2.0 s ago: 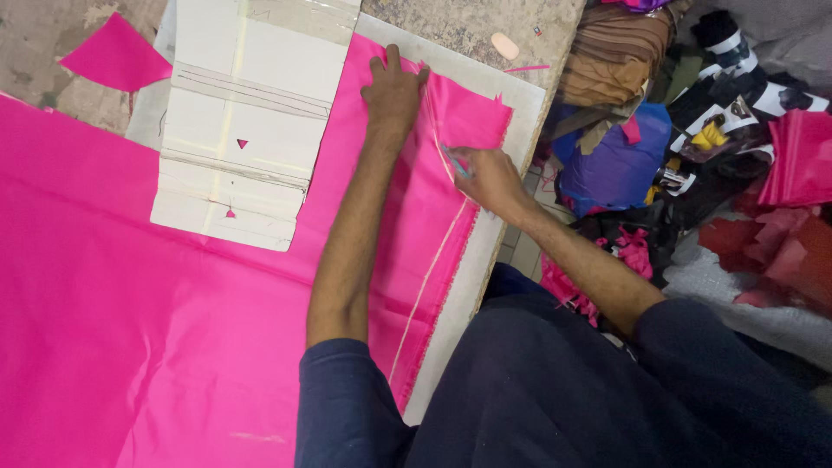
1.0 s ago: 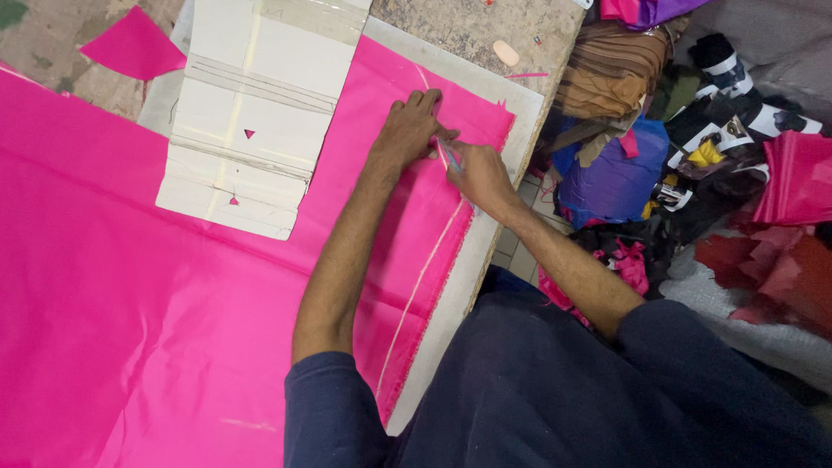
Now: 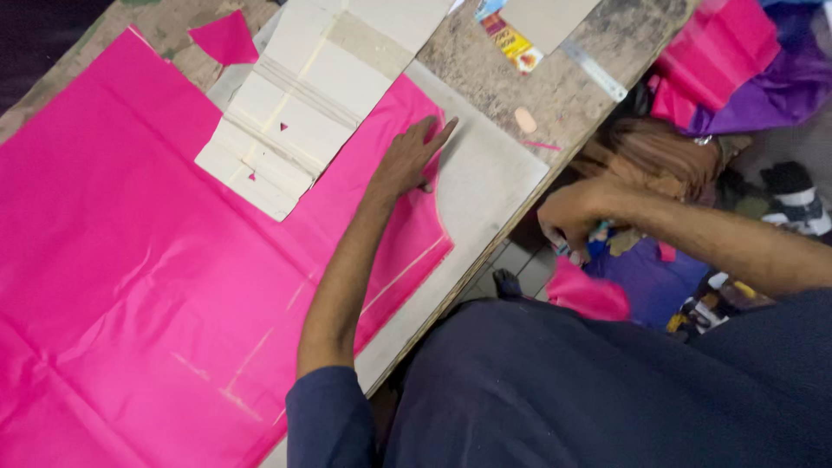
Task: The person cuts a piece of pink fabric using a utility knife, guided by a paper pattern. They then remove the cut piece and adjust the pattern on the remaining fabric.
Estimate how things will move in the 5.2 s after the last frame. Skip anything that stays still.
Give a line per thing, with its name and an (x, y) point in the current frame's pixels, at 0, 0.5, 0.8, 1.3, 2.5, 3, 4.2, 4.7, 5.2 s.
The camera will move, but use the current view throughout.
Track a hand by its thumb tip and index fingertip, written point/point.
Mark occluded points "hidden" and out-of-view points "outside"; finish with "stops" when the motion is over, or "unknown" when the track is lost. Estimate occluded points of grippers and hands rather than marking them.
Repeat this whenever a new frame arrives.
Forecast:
teal utility knife: (559, 243) (555, 168) (544, 125) (567, 121) (434, 201) (295, 360) (310, 346) (377, 281) (478, 197)
left hand: (429, 191)/(454, 118) (444, 210)/(438, 178) (539, 266)/(538, 249) (510, 273)/(508, 256) (448, 258)/(434, 247) (290, 393)/(232, 414) unknown
right hand: (587, 255)/(563, 244) (548, 155)/(540, 171) (556, 133)/(553, 130) (584, 115)/(589, 112) (448, 189)/(442, 202) (308, 345)/(291, 357) (320, 336)/(306, 351) (389, 274)/(375, 285) (499, 181)/(470, 202)

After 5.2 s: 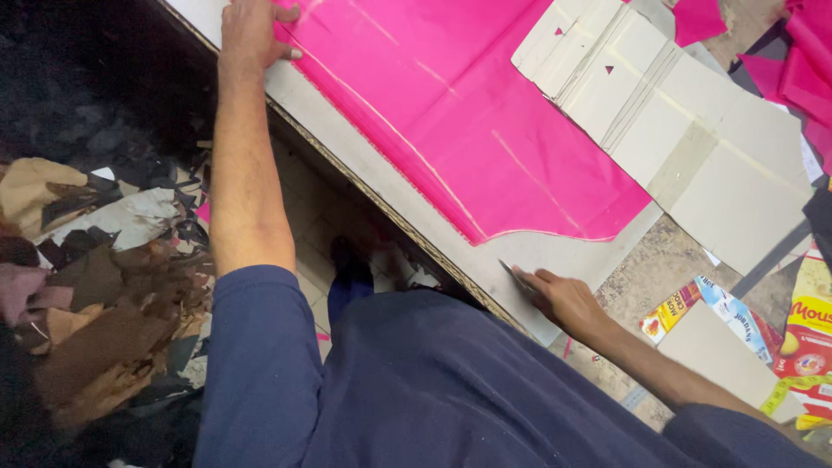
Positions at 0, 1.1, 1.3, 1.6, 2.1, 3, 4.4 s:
teal utility knife: (517, 276) (441, 48) (377, 2) outside outside (452, 88) (622, 270)
left hand: (311, 55)/(301, 3) (335, 11)/outside (339, 11)/outside (336, 19)/outside (334, 24)/outside (335, 14)/outside (324, 20)/outside
right hand: (533, 297)/(513, 267) (456, 70)/(443, 45) (392, 17)/outside (363, 3)/outside outside (464, 93)/(448, 81) (655, 298)/(623, 263)

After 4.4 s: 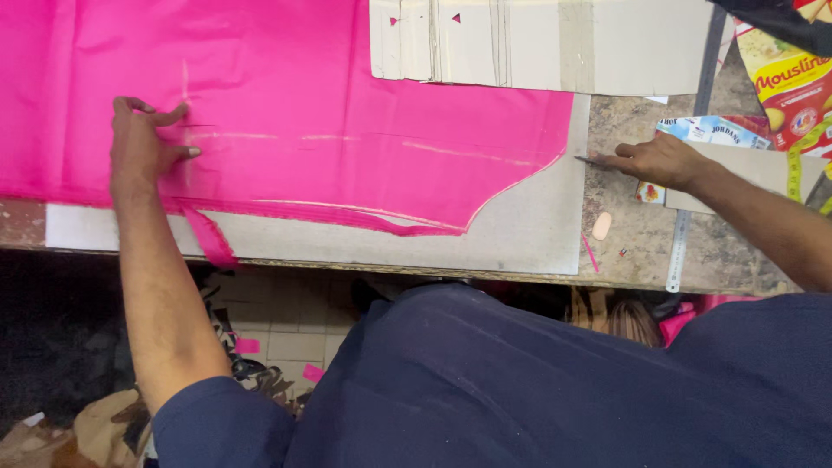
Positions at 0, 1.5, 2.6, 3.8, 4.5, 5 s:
teal utility knife: (593, 161) (210, 150) (207, 251) (547, 202) (557, 212) (557, 212)
left hand: (204, 156)/(187, 105) (189, 121)/(226, 90) (218, 146)/(225, 129) (261, 180)/(284, 168) (310, 208)/(319, 193) (311, 215)/(319, 195)
right hand: (636, 164)/(589, 155) (206, 175)/(213, 148) (195, 285)/(207, 252) (539, 208)/(558, 200) (454, 226)/(472, 228) (456, 208)/(466, 210)

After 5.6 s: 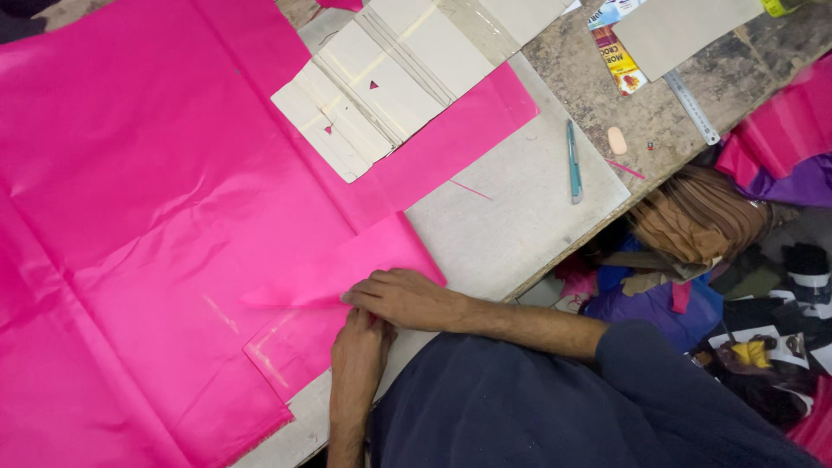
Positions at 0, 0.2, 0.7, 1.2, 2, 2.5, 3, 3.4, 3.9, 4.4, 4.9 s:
chalk-outlined pink fabric piece: (354, 266) (356, 274) (361, 276) (423, 249) (656, 43) (674, 10) stops
left hand: (391, 333)/(382, 316) (393, 344)/(384, 318) (392, 342)/(384, 314) (400, 336)/(396, 318) (485, 332)/(485, 329) (566, 310)/(562, 315) (556, 322)/(550, 323) (549, 330)/(541, 329) (536, 332)/(529, 327) (548, 308)/(552, 299) (573, 261)/(591, 249)
right hand: (368, 309)/(346, 294) (386, 312)/(371, 285) (420, 254)/(423, 228) (491, 209)/(478, 196) (692, 48)/(702, 41) (728, 4)/outside (761, 63)/(793, 34) (668, 269)/(658, 265) (703, 327)/(701, 318) (619, 367)/(612, 362) (622, 339)/(617, 334)

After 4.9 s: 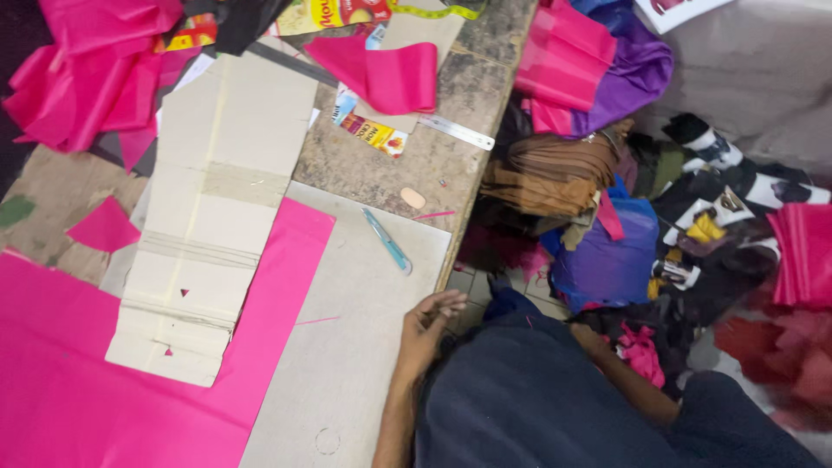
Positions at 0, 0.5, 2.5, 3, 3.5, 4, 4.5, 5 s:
large cardboard bodice pattern: hidden hidden hidden hidden hidden (233, 397) (289, 391) (245, 460)
left hand: (447, 312)/(456, 293) (389, 204)/(388, 195) (362, 144)/(363, 137) (375, 155)/(378, 148) (219, 192)/(210, 163) outside/(183, 430) outside outside
right hand: (562, 320)/(558, 316) (545, 129)/(538, 117) unknown

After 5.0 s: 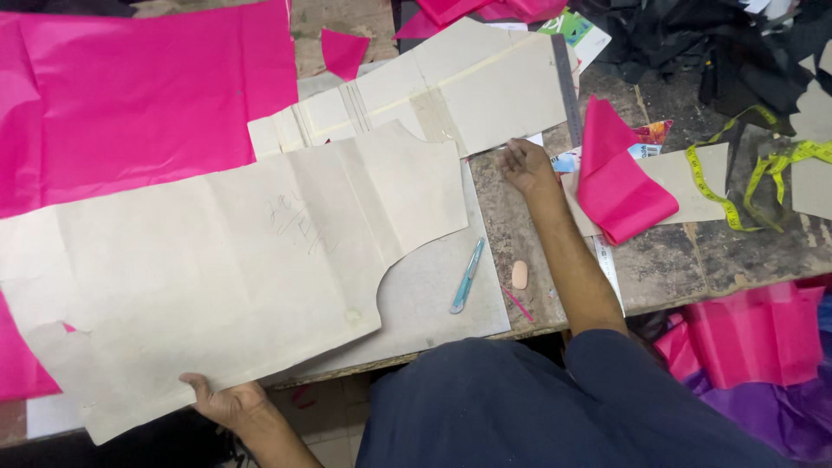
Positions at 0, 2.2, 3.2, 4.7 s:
taped cardboard sleeve pattern: (435, 97) hidden (448, 316) (438, 315)
large cardboard bodice pattern: (234, 266) (240, 238) stops
left hand: (187, 371)/(190, 350) (283, 260)/(329, 205) (387, 250)/(375, 230) (386, 251)/(380, 236)

